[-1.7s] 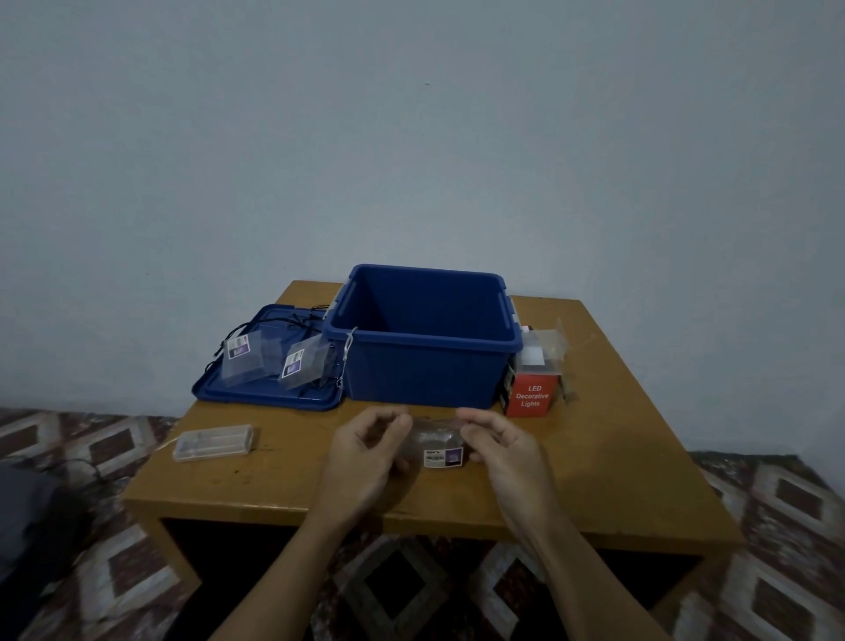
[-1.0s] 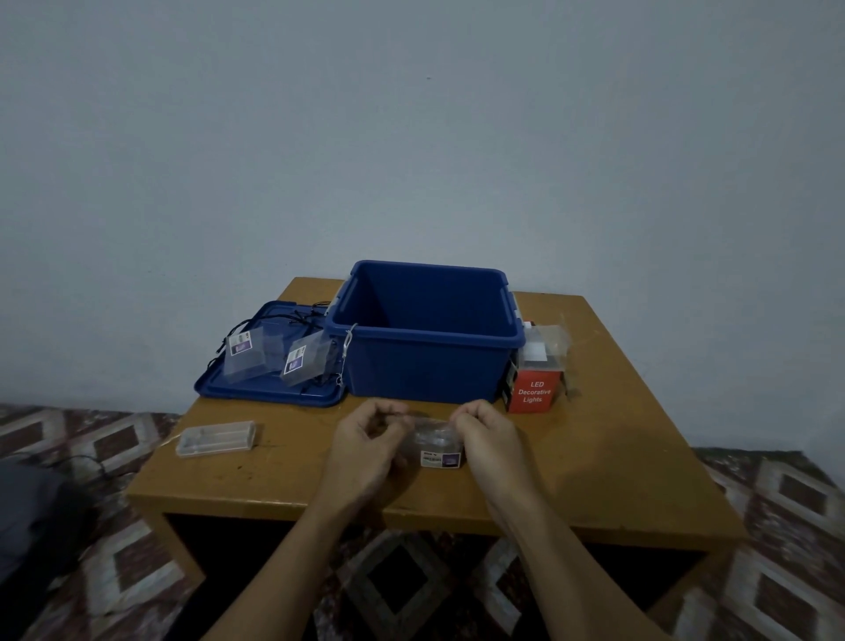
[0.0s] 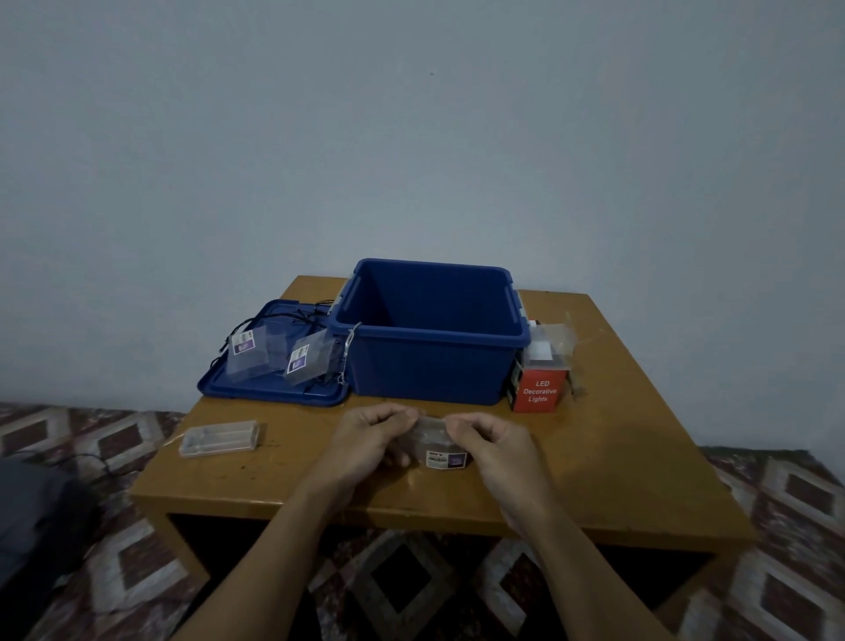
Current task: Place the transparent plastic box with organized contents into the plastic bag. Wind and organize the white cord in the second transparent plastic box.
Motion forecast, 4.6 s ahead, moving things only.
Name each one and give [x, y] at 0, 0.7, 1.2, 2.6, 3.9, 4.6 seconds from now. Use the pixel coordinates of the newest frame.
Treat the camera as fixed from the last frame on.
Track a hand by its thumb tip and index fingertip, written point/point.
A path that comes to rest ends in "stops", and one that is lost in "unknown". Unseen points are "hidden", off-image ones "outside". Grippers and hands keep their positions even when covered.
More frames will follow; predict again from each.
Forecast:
clear labelled plastic bag with battery box inside: [437, 444] [438, 441] [445, 410] stops
transparent battery box with white cord: hidden hidden hidden hidden [476, 290] [454, 313]
left hand: [414, 411]/[430, 420] [401, 414]/[427, 420] [414, 388]/[413, 402] [315, 313]/[324, 328] [381, 352]/[402, 372] [405, 370]/[434, 407]
right hand: [452, 420]/[443, 420] [469, 421]/[460, 427] [474, 391]/[479, 398] [394, 324]/[380, 298] [472, 269]/[460, 268] [473, 342]/[437, 299]

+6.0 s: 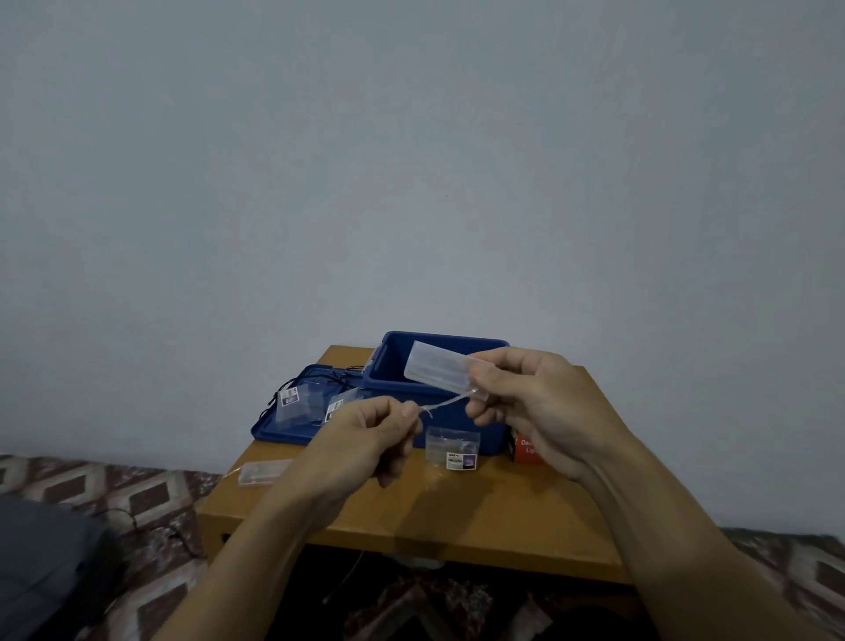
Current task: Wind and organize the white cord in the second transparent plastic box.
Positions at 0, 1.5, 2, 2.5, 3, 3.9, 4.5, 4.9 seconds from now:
transparent battery box with white cord: [446, 370] [437, 373] [437, 383] [436, 377] [441, 367] [421, 448] [448, 370] [441, 372]
left hand: [415, 405]/[416, 441] [438, 384]/[441, 405] [446, 401]/[443, 434] [443, 408]/[446, 424] [438, 409]/[447, 436] [443, 390]/[421, 420] [439, 386]/[450, 396] [430, 391]/[445, 403]
right hand: [473, 370]/[462, 370] [458, 379]/[464, 363] [458, 390]/[457, 373] [458, 388]/[460, 365] [464, 373]/[462, 359] [440, 454]/[439, 428] [467, 375]/[469, 352] [463, 376]/[454, 356]

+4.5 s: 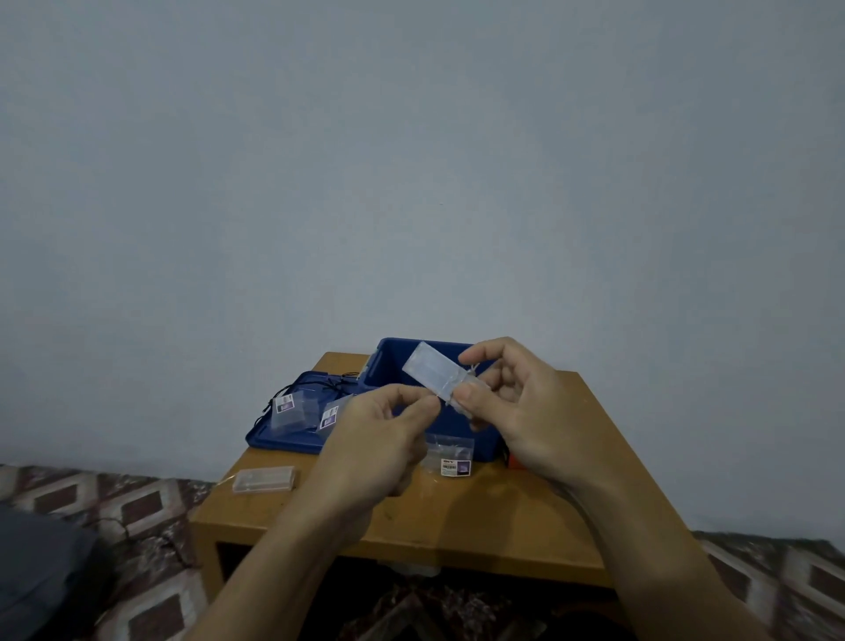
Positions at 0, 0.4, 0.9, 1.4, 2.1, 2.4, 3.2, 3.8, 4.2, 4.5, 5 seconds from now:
transparent battery box with white cord: [441, 377] [435, 378] [428, 386] [431, 382] [432, 380] [423, 443] [426, 383] [422, 390] [424, 392] [424, 394] [433, 380]
left hand: [432, 392]/[444, 402] [424, 397]/[438, 409] [421, 412]/[426, 419] [424, 414]/[440, 406] [425, 408]/[419, 447] [426, 394]/[422, 426] [427, 388]/[423, 413] [414, 395]/[429, 417] [417, 399]/[431, 425] stops
right hand: [459, 381]/[461, 359] [455, 383]/[447, 363] [447, 392]/[446, 379] [452, 387]/[446, 373] [455, 388]/[439, 373] [448, 434]/[425, 421] [440, 387]/[446, 377] [446, 392]/[432, 364] [446, 395]/[441, 381] [446, 395]/[444, 384] [456, 380]/[453, 369]

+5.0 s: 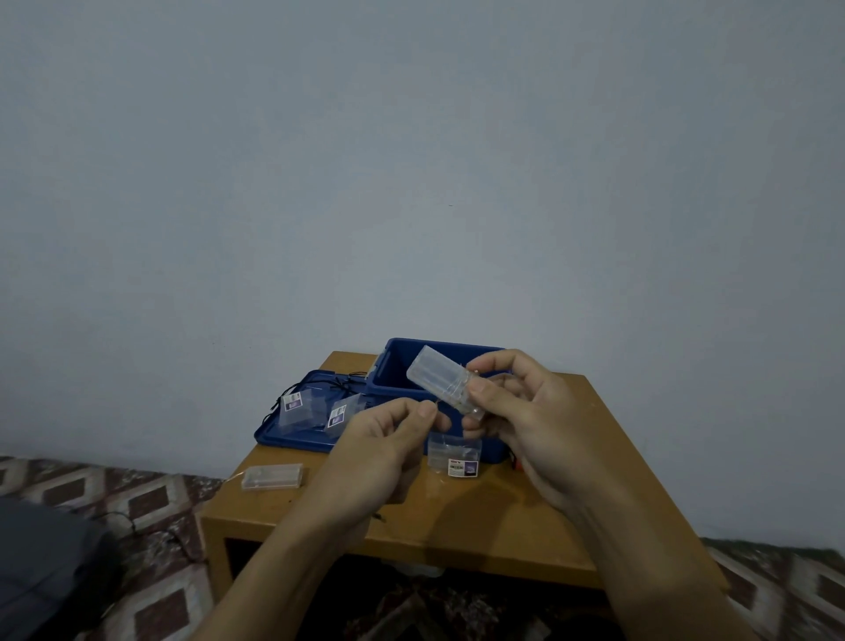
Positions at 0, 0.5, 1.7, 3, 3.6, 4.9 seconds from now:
transparent battery box with white cord: [445, 381] [446, 380] [429, 400] [440, 399] [417, 401] [438, 443]
left hand: [427, 402]/[445, 430] [423, 407]/[423, 443] [425, 405]/[428, 426] [430, 400]/[444, 385] [423, 393]/[411, 395] [429, 427]/[429, 439]
right hand: [468, 381]/[466, 370] [465, 391]/[458, 373] [442, 405]/[436, 383] [462, 406]/[431, 395] [441, 390]/[434, 383] [441, 427]/[437, 440]

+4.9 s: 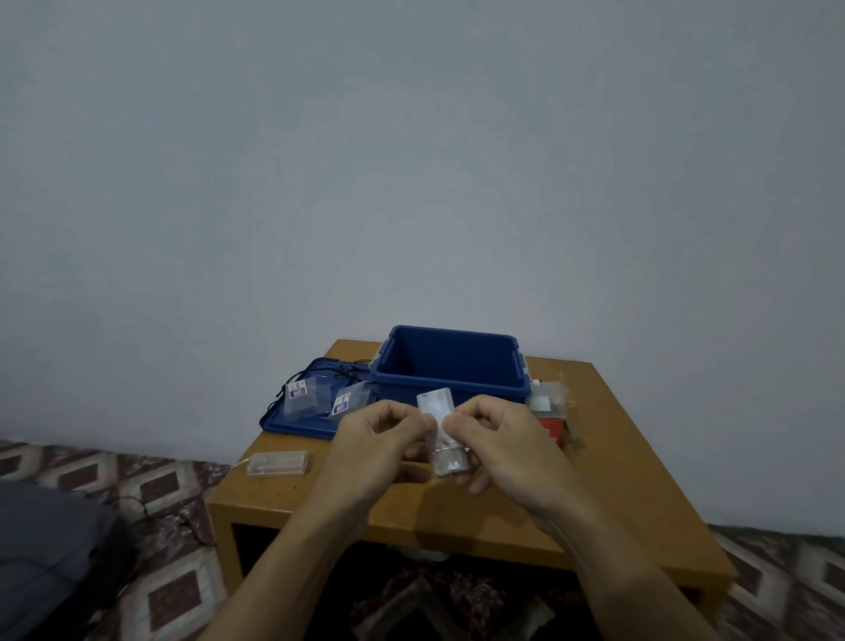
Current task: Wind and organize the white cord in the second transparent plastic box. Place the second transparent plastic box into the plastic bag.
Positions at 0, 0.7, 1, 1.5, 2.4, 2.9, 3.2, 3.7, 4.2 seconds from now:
transparent battery box with white cord: [442, 431] [561, 396] [556, 400] [576, 446] [477, 513] [458, 432] [446, 448] [445, 464] [443, 464]
clear labelled plastic bag: [548, 398] [548, 398] [549, 381] [560, 416] [450, 465] stops
left hand: [432, 415]/[432, 427] [528, 402]/[538, 406] [536, 414]/[555, 408] [531, 456]/[549, 470] [434, 460]/[440, 449] [439, 468]/[435, 453] [441, 467]/[435, 457] [443, 474]/[440, 460] [449, 476]/[449, 463]
right hand: [445, 414]/[441, 427] [572, 388]/[562, 394] [564, 391]/[555, 398] [579, 435]/[577, 448] [476, 507]/[480, 510] [467, 436]/[464, 434] [454, 449]/[452, 444] [445, 458]/[448, 458] [445, 458]/[453, 460]

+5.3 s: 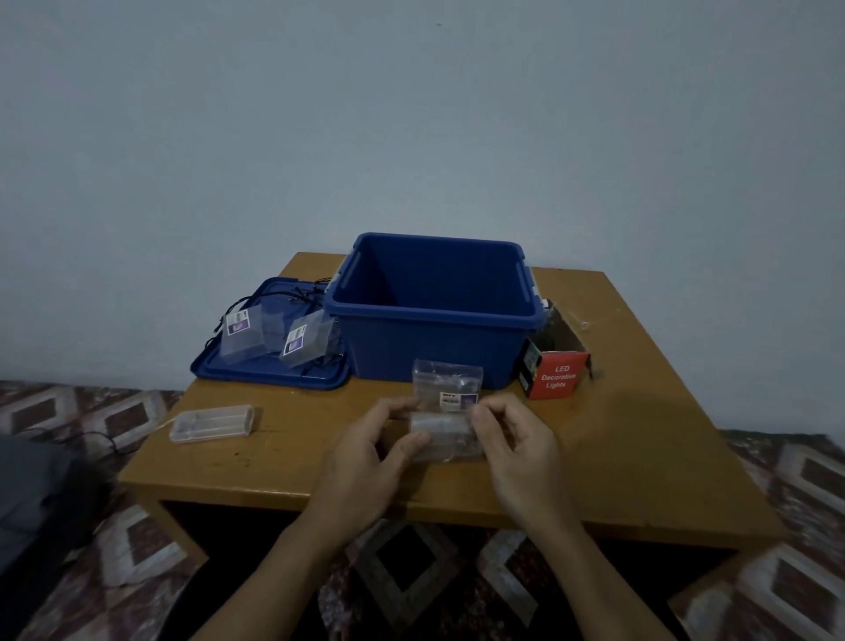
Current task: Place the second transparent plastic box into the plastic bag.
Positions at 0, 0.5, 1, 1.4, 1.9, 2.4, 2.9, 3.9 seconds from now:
transparent battery box with white cord: [442, 432] [436, 433] [438, 438] [439, 439] [438, 439] [433, 434] [383, 395] [393, 384]
clear labelled plastic bag: [442, 436] [436, 432] [438, 435] [438, 437] [438, 437] [433, 431] [383, 392] [393, 383]
left hand: [422, 431]/[423, 400] [421, 437]/[411, 393] [413, 403]/[418, 413] [411, 405]/[416, 416] [413, 407]/[415, 417] [406, 398]/[402, 396] [368, 394]/[373, 372] [378, 372]/[372, 360]
right hand: [476, 406]/[466, 420] [464, 414]/[454, 418] [469, 409]/[460, 418] [466, 414]/[457, 424] [467, 405]/[458, 424] [440, 446]/[447, 421] [366, 443]/[377, 410] [407, 426]/[402, 412]

